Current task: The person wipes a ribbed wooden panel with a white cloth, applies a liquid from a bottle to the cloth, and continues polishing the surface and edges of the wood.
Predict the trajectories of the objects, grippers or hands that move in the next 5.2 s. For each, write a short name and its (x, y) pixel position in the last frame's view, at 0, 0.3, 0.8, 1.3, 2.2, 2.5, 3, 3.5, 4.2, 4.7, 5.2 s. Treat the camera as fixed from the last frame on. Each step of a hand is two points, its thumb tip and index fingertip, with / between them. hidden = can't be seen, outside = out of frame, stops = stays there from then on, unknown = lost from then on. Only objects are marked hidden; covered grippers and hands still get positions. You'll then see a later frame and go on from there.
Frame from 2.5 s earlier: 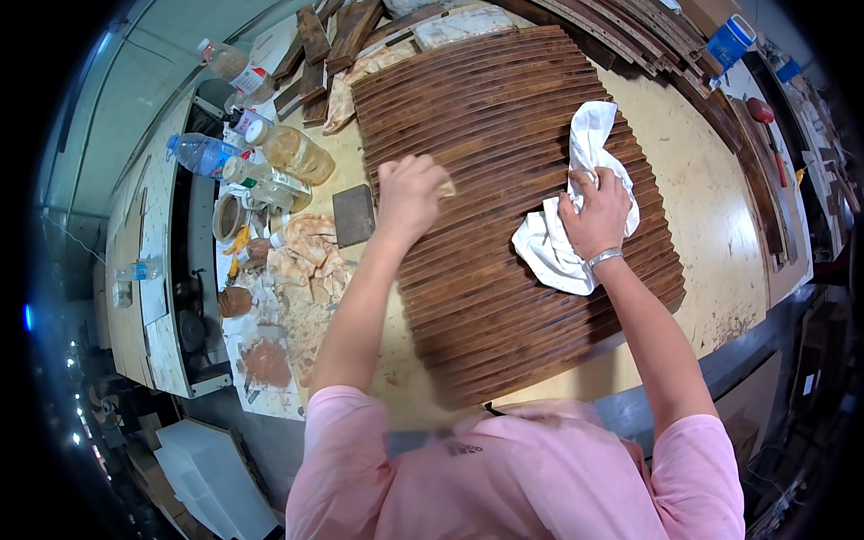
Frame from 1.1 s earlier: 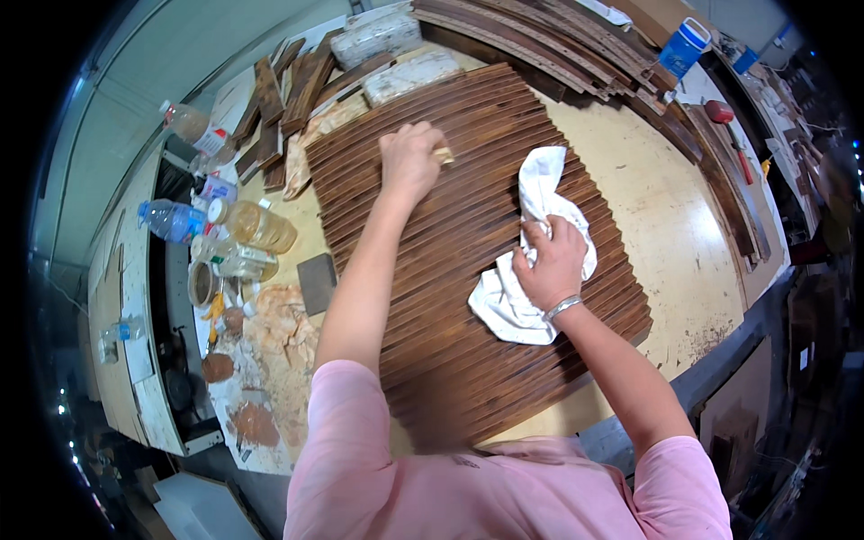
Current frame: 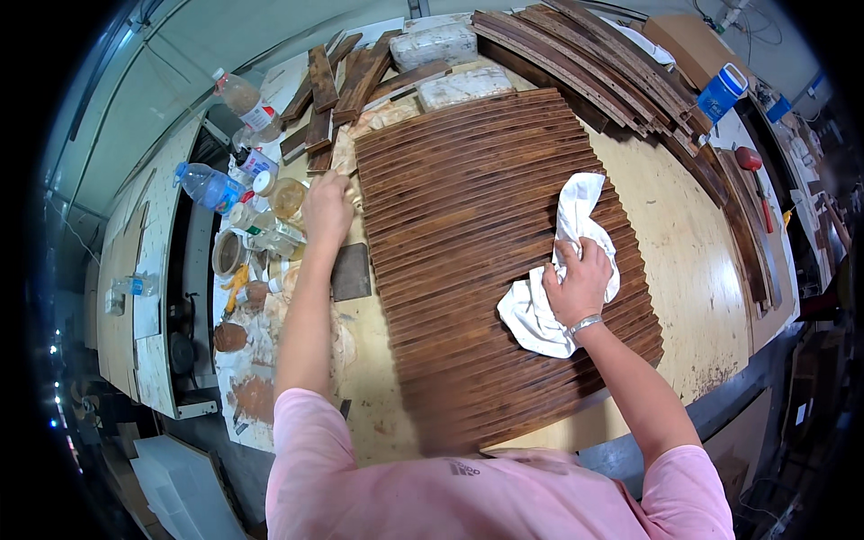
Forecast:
white cloth: (556, 281) (558, 278) (556, 280) (555, 280) (555, 280) (555, 280) (554, 279) (552, 283) (506, 290) (443, 209) (432, 201)
small yellow sanding pad: (350, 194) (361, 171) (354, 190) (370, 204) (344, 233) (422, 197) (389, 216) (284, 368) (294, 415) stops
left hand: (348, 195)/(352, 189) (350, 171)/(357, 165) (348, 187)/(352, 182) (359, 202)/(364, 198) (337, 226)/(343, 222) (416, 192)/(422, 186) (383, 213)/(387, 207) (283, 370)/(278, 359) (450, 340)/(413, 302) (437, 212)/(419, 183) (442, 226)/(430, 198)

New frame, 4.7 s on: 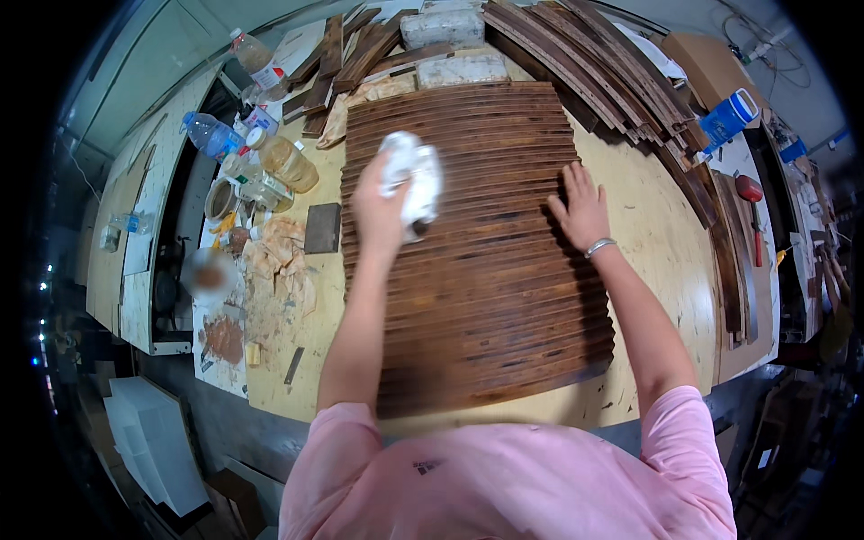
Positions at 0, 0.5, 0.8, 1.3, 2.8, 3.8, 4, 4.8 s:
white cloth: (412, 180) (409, 172) (384, 180) (331, 203) (357, 234) (355, 243) (437, 227) (480, 200)
left hand: (406, 182)/(393, 153) (415, 197)/(408, 170) (392, 190)/(387, 168) (342, 209)/(338, 195) (359, 253)/(366, 248) (365, 272)/(367, 263) (452, 257)/(456, 244) (500, 225)/(507, 208)
right hand: (552, 198)/(568, 167) (544, 208)/(562, 173) (536, 207)/(554, 170) unknown

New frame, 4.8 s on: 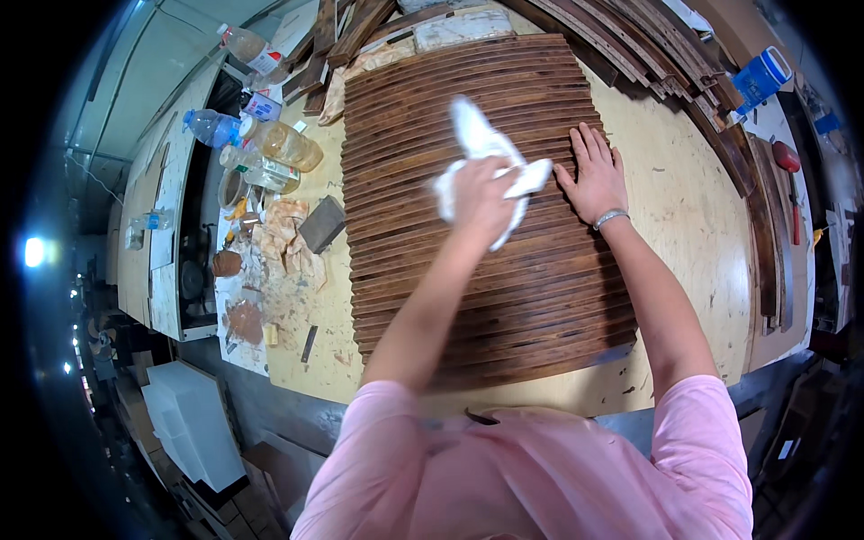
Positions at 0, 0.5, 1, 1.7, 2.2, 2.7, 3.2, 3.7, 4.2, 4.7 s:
white cloth: (489, 165) (324, 217) (408, 171) (330, 248) (527, 200) (367, 257) (349, 308) (400, 281) (416, 285) (322, 349)
left hand: (513, 191)/(519, 172) (336, 222)/(333, 215) (423, 193)/(410, 157) (334, 281)/(326, 258) (535, 245)/(549, 219) (372, 261)/(368, 254) (360, 313)/(358, 298) (412, 312)/(412, 292) (432, 315)/(430, 295) (325, 361)/(322, 344)

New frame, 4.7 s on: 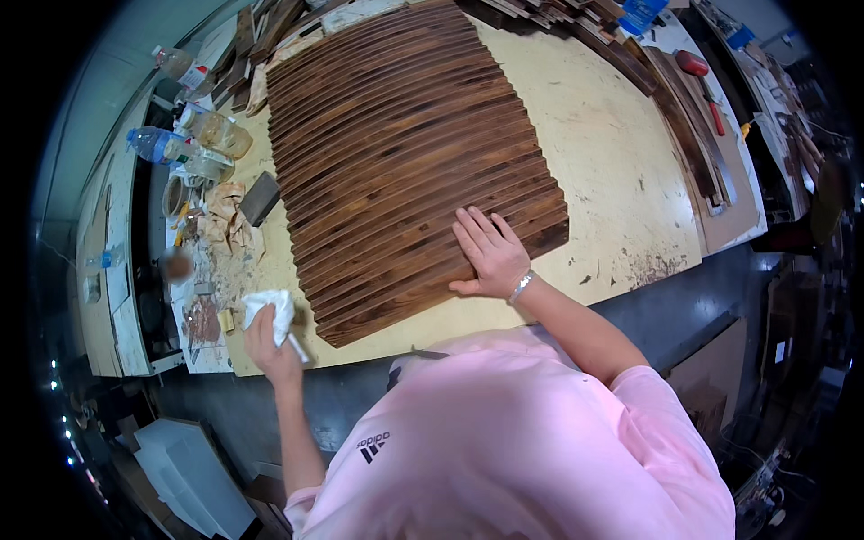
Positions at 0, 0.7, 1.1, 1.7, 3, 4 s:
white cloth: (274, 315) (438, 230) (514, 196) (255, 291) (261, 234) (261, 234)
bunch of dark wooden slats: (439, 274) (439, 274) (439, 274) (439, 274) (451, 290) (439, 282)
left hand: (279, 325)/(272, 306) (442, 287)/(467, 251) (518, 253)/(543, 217) (268, 309)/(245, 281) (329, 306)/(331, 308) (295, 298)/(318, 293)
right hand: (451, 281)/(459, 223) (494, 270)/(503, 206) (529, 246)/(545, 198) (531, 242)/(549, 183) (555, 235)/(556, 225) (562, 228)/(563, 216)

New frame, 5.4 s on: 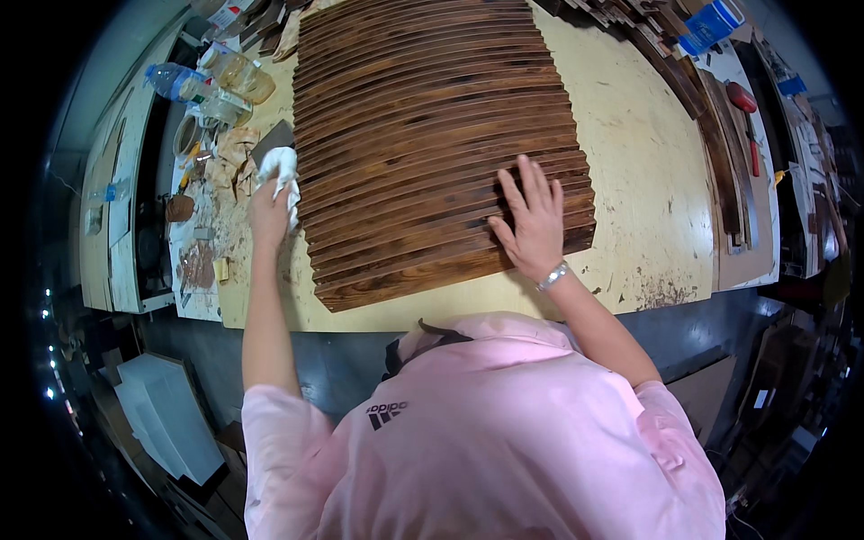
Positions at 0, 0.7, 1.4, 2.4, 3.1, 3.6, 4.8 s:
white cloth: (281, 175) (348, 187) (363, 212) (431, 170) (330, 197) (351, 166) (503, 177)
bunch of dark wooden slats: (456, 263) (456, 263) (456, 263) (469, 264) (458, 255) (457, 239) (450, 254)
left hand: (284, 188)/(280, 182) (369, 250)/(374, 238) (437, 225)/(439, 220) (407, 211)/(404, 176) (327, 292)/(319, 302) (361, 205)/(356, 181) (525, 211)/(528, 199)
right hand: (493, 217)/(509, 171) (509, 212)/(509, 178) (507, 210)/(506, 172) (557, 264)/(592, 230) (560, 258)/(593, 235) (543, 239)/(583, 189) (542, 234)/(573, 196)

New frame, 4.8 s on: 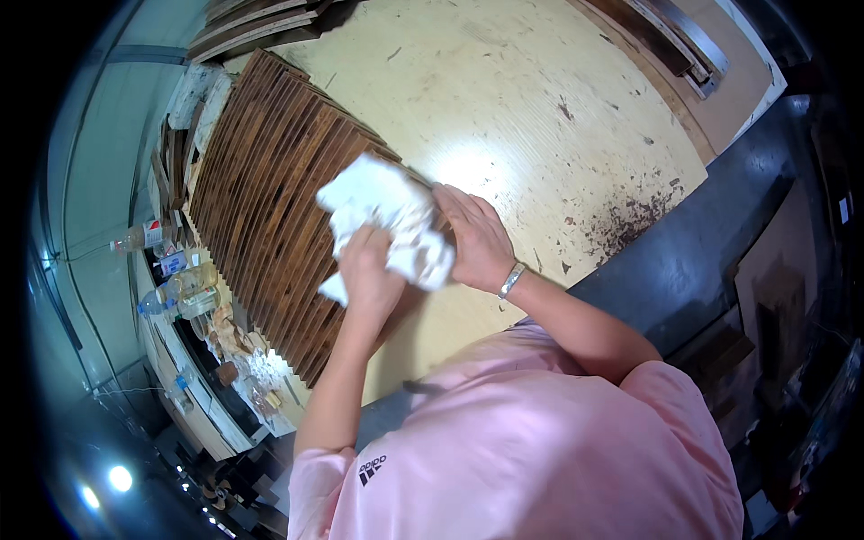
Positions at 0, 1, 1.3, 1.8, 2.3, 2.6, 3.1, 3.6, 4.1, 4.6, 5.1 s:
white cloth: (385, 220) (397, 200) (373, 225) (322, 317) (305, 315) (312, 316) (281, 347) (278, 317) (281, 322) (276, 308) (275, 308)
white-capped bottle of yellow liquid: (193, 281) (193, 281) (193, 281) (193, 281) (193, 281) (193, 281) (193, 281) (193, 281) (189, 277) (182, 293) (177, 271)
left hand: (402, 251)/(394, 240) (417, 242)/(421, 226) (404, 262)/(406, 249) (325, 332)/(319, 318) (245, 368)/(242, 353) (254, 384)/(252, 371) (240, 373)/(218, 365) (272, 353)/(266, 338) (252, 358)/(250, 341) (237, 341)/(235, 323) (236, 342)/(235, 321)
right hand: (438, 255)/(438, 198) (437, 252)/(439, 193) (439, 252)/(439, 194) (433, 254)/(443, 180) (332, 269)/(330, 259) (309, 249)/(285, 225) (233, 342)/(243, 350) (210, 303)/(213, 308) (188, 282)/(182, 255) (208, 305)/(202, 301) (220, 287)/(216, 280)

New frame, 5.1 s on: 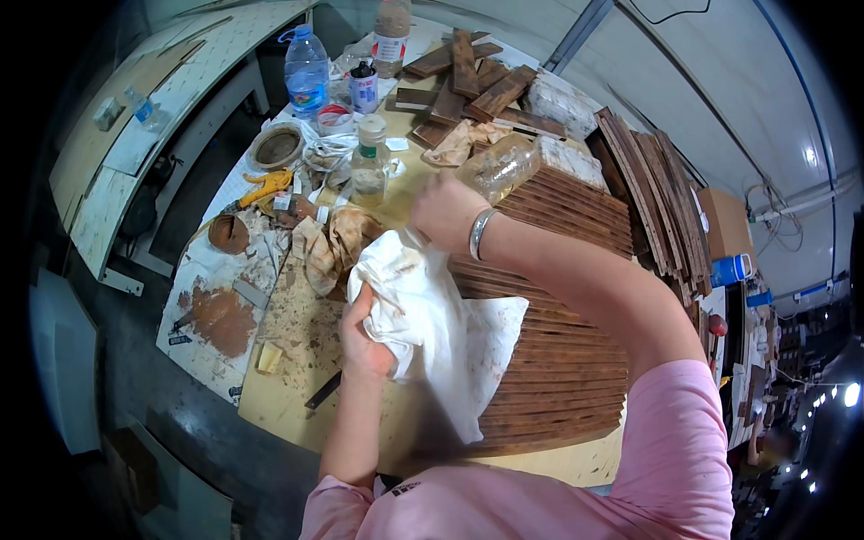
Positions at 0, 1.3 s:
white cloth: (425, 317) (544, 381)
white-capped bottle of yellow liquid: (486, 178) (505, 233)
left hand: (363, 283)/(385, 265) (532, 436)/(566, 425)
right hand: (435, 233)/(439, 223) (580, 441)/(613, 405)

